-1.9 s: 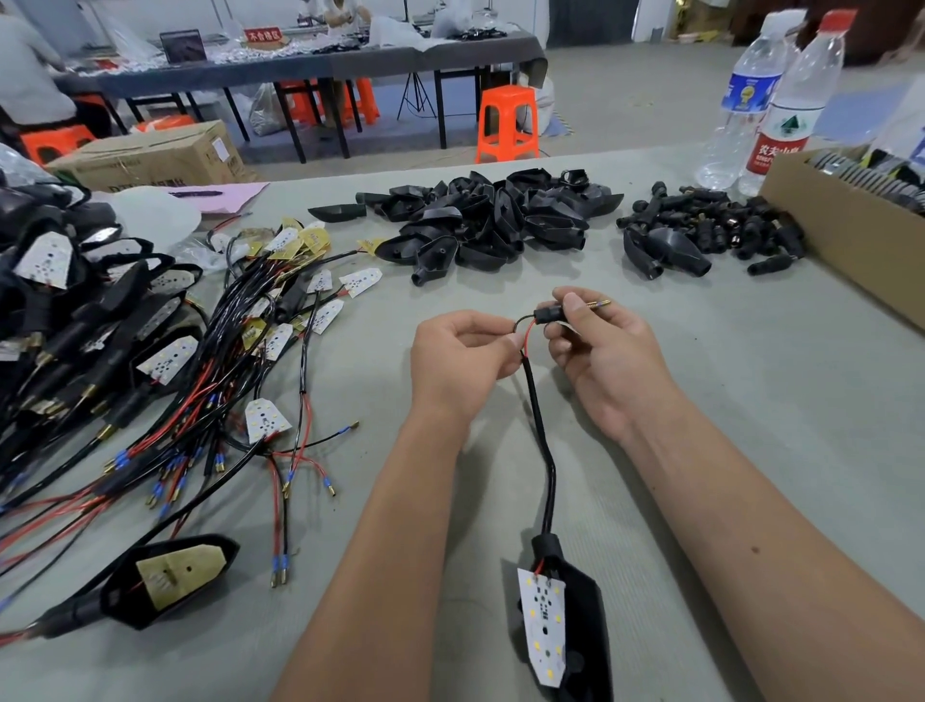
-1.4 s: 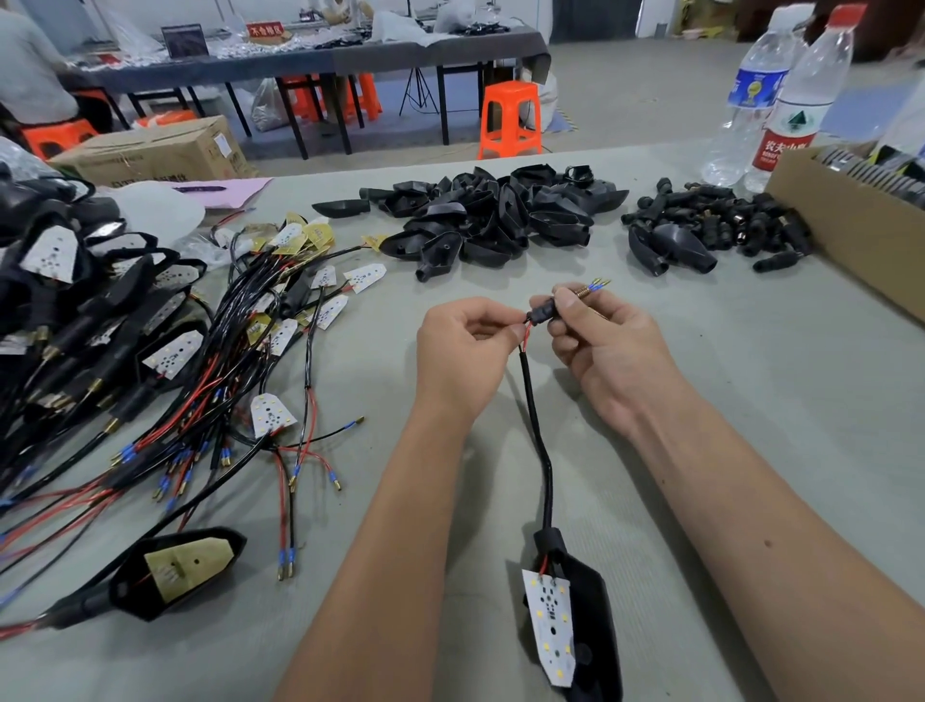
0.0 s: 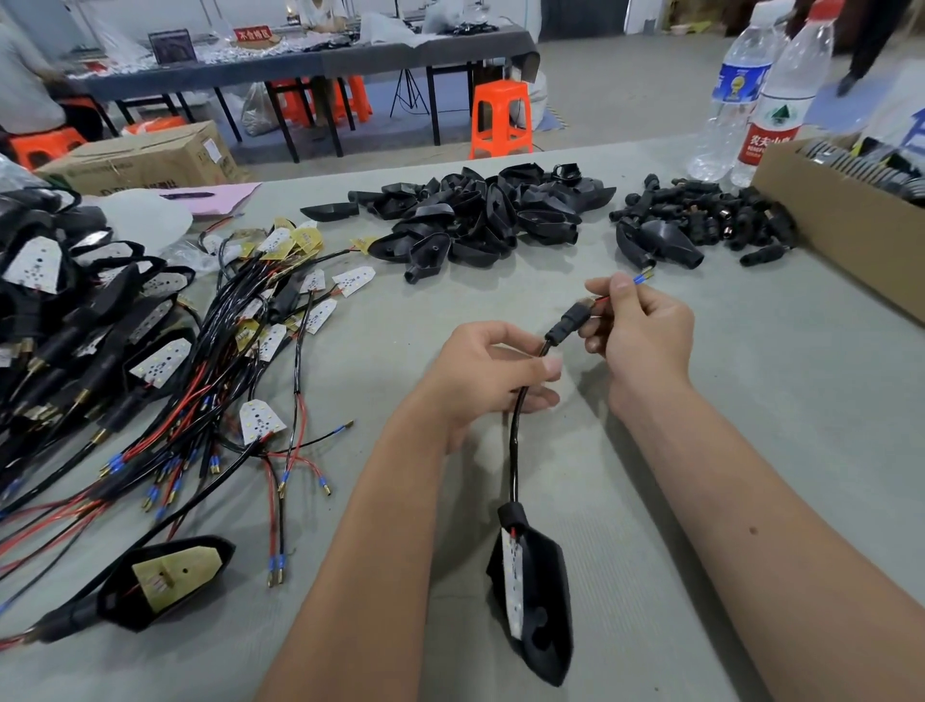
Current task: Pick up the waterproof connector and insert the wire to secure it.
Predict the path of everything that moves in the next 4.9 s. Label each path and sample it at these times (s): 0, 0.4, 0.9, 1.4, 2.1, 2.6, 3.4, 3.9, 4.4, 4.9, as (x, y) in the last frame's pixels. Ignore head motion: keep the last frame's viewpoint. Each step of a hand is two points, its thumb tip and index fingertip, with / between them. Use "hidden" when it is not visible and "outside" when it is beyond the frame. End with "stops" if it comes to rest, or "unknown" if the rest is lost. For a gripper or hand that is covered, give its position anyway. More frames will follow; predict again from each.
black mirror housing with wired LED board: (532, 593) (451, 546) (451, 528) (449, 527) (464, 497) (465, 480) (456, 413) (434, 416) (462, 398) (471, 359)
black waterproof connector: (568, 323) (562, 321) (563, 329) (536, 325) (541, 335) (530, 337) (521, 340) (502, 344) (528, 334) (539, 315)
left hand: (552, 363)/(540, 358) (528, 357)/(531, 360) (523, 356)/(524, 363) (504, 348)/(509, 355) (527, 353)/(525, 364) (519, 355)/(515, 363) (503, 360)/(503, 367) (483, 365)/(486, 370) (469, 293)/(492, 335) (497, 370)/(497, 333)
right hand: (622, 283)/(589, 293) (594, 284)/(586, 290) (607, 285)/(589, 279) (570, 289)/(555, 292) (607, 277)/(597, 281) (568, 288)/(564, 300) (630, 272)/(641, 277) (632, 264)/(643, 270) (539, 307)/(534, 316) (557, 288)/(553, 297)

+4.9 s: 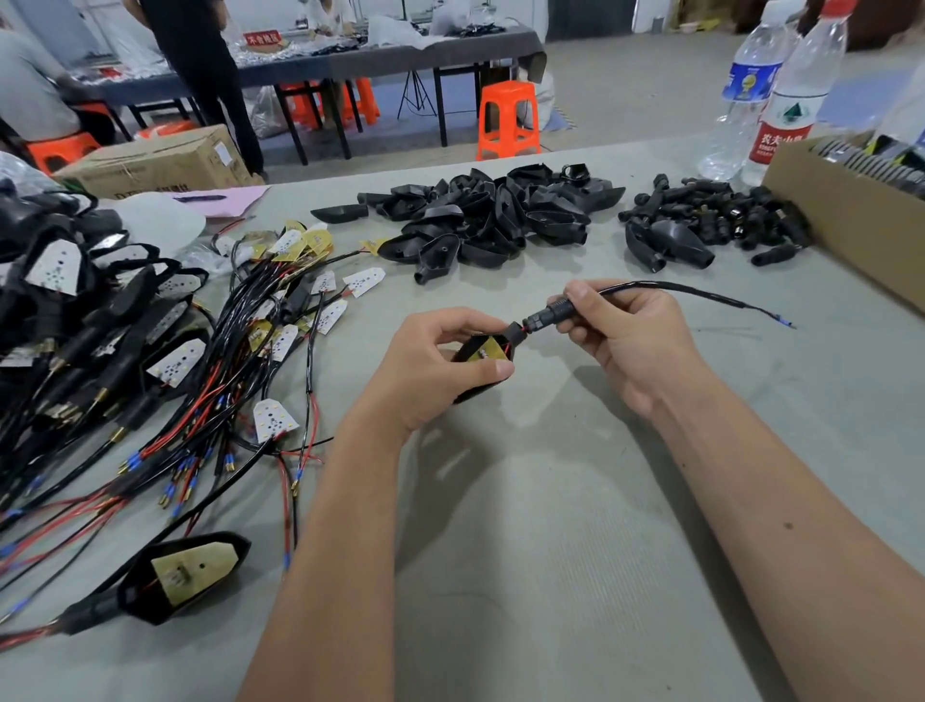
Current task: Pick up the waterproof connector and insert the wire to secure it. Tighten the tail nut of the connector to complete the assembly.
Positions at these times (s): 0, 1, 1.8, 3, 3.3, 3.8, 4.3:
black mirror housing with wired LED board: (481, 359) (475, 339) (448, 341) (383, 359) (375, 396) (369, 406) (467, 354)
black waterproof connector: (549, 316) (513, 326) (488, 330) hidden hidden hidden (502, 343)
left hand: (508, 370)/(508, 334) (512, 332)/(505, 339) (489, 341)/(486, 343) (527, 342)/(526, 340) (526, 338)/(530, 347) (511, 356)/(504, 358) (506, 360)/(492, 351)
right hand: (568, 288)/(564, 297) (554, 289)/(542, 307) (580, 277)/(575, 302) (590, 277)/(543, 314) (606, 273)/(564, 310) (640, 262)/(597, 298) (562, 294)/(540, 312)

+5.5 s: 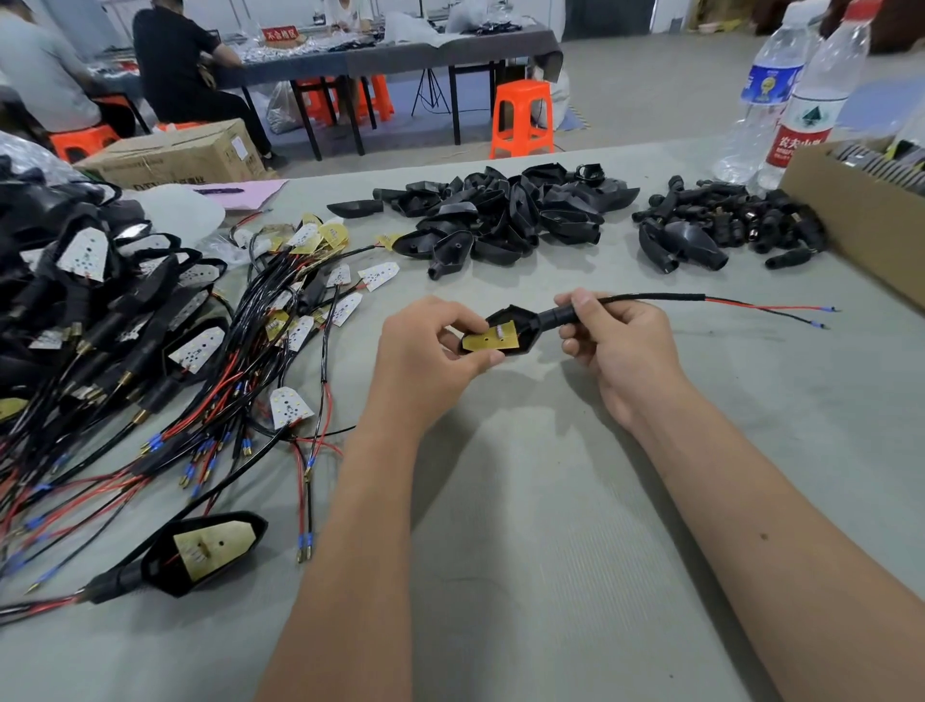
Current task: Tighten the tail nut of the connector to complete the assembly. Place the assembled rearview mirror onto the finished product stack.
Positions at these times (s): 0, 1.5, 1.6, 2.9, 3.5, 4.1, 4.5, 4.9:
black mirror housing with wired LED board: (500, 333) (507, 306) (511, 310) (481, 328) (246, 247) (134, 288) stops
black waterproof connector: (556, 317) (577, 294) (579, 295) (537, 331) hidden hidden (113, 333) (113, 333)
left hand: (500, 358)/(488, 333) (471, 296)/(462, 305) (476, 301)/(476, 310) (454, 323)/(449, 322) (235, 362)/(246, 371) (131, 356)/(145, 354) (297, 369)/(303, 373) (387, 339)/(410, 338)
right hand: (577, 292)/(557, 305) (598, 277)/(598, 284) (600, 275)/(600, 287) (519, 349)/(519, 317) (210, 282)/(260, 307) (137, 277)/(151, 271) (332, 354)/(344, 347) (428, 301)/(436, 312)

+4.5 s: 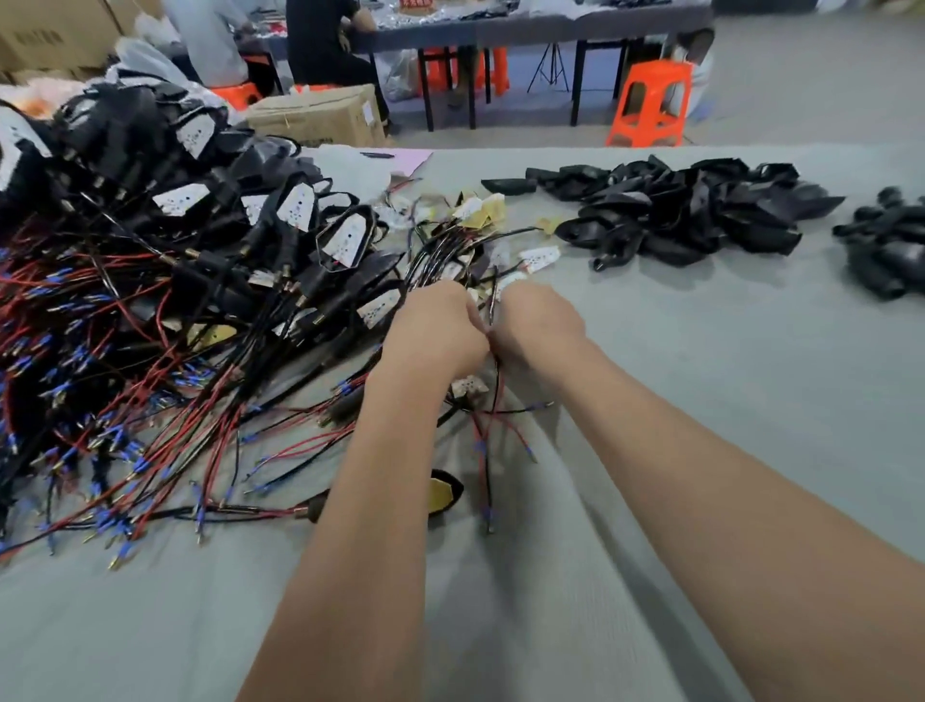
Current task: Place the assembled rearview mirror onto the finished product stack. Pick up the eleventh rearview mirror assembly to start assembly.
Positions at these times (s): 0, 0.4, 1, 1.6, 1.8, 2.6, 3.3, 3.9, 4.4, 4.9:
white LED board with cable: hidden hidden outside outside outside outside outside outside outside (805, 309)
black mirror housing shell: (617, 245) (617, 245) (631, 245) (682, 324) (691, 333) (727, 340) (758, 311) (689, 340) (709, 335) (720, 332)
left hand: (474, 341)/(486, 347) (565, 326)/(590, 330) (644, 275)/(629, 264) (687, 347)/(687, 336) (676, 344)/(687, 326) (692, 344)/(683, 332) (680, 334)/(670, 323) (624, 340)/(633, 312) (678, 360)/(695, 339) (679, 347)/(693, 315)
right hand: (495, 331)/(514, 326) (618, 295)/(634, 308) (898, 272)/(833, 331) (754, 326)/(762, 329) (758, 333)/(773, 328) (740, 316)/(792, 306) (782, 309)/(786, 281) (864, 291)/(836, 309) outside/(868, 309) (836, 304)/(848, 291)

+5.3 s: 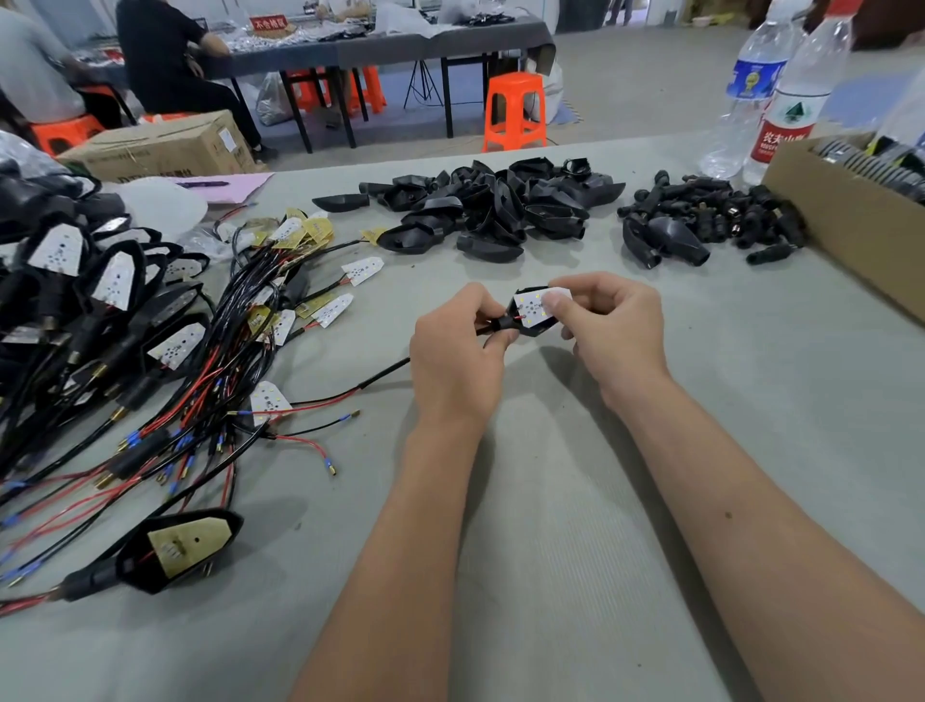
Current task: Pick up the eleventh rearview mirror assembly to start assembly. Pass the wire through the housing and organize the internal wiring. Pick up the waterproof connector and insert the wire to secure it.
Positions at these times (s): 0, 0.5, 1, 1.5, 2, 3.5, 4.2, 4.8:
white LED board with cable: (538, 305) (539, 311) (572, 291) (564, 292) (554, 329) (527, 614) stops
black mirror housing shell: (532, 310) (544, 311) (570, 293) (561, 294) (551, 331) (545, 593) stops
black waterproof connector: hidden hidden hidden hidden hidden (632, 254) (578, 325) (600, 297)
left hand: (512, 334)/(501, 322) (509, 340)/(502, 324) (472, 316)/(479, 330) (471, 303)/(456, 305) (367, 298)/(387, 292) (526, 306)/(546, 314) (517, 308)/(527, 320) (533, 321)/(510, 314)
right hand: (548, 297)/(549, 289) (549, 299)/(575, 277) (579, 288)/(583, 285) (573, 290)/(574, 287) (563, 320)/(578, 314) (645, 253)/(637, 252) (564, 282)/(563, 308) (608, 289)/(607, 280)

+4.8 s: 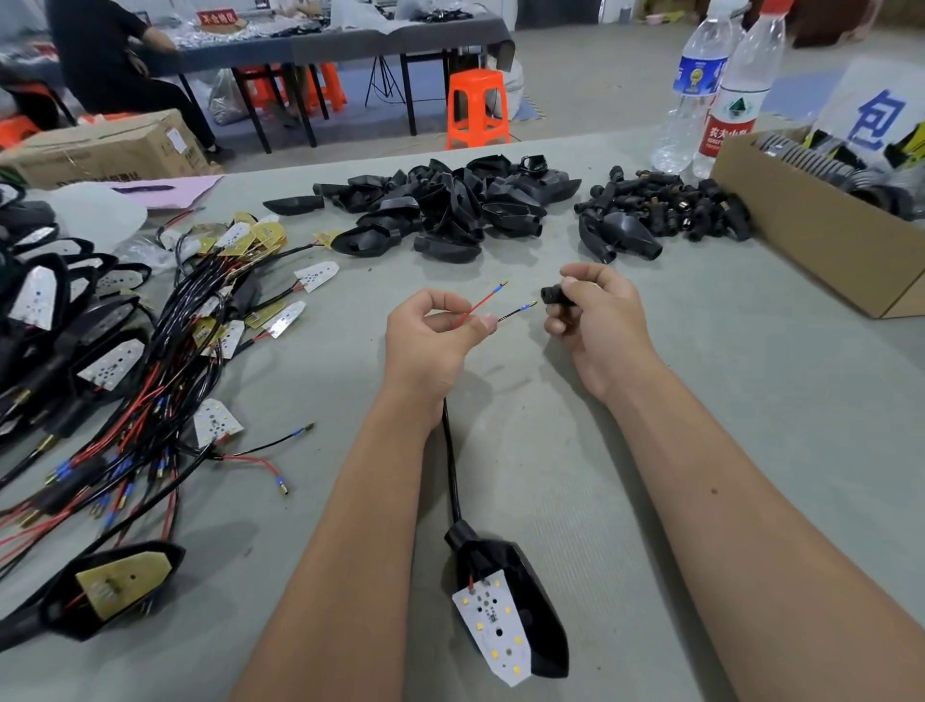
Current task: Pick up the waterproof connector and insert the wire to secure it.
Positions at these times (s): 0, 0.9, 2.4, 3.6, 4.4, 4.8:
white LED board with cable: (494, 627) (495, 624) (482, 583) (542, 612) (560, 603) (555, 574)
black mirror housing shell: (512, 604) (514, 603) (500, 583) (562, 610) (580, 603) (577, 575)
black waterproof connector: (556, 295) (539, 303) (519, 310) (544, 299) (536, 299) (545, 292)
left hand: (491, 323)/(467, 316) (486, 317)/(461, 316) (485, 313)/(482, 300) (501, 326)/(506, 324) (497, 320)/(503, 328) (473, 307)/(480, 297)
right hand: (564, 287)/(562, 278) (541, 294)/(539, 282) (514, 296)/(513, 302) (561, 275)/(529, 280) (555, 273)/(524, 279) (572, 265)/(541, 272)

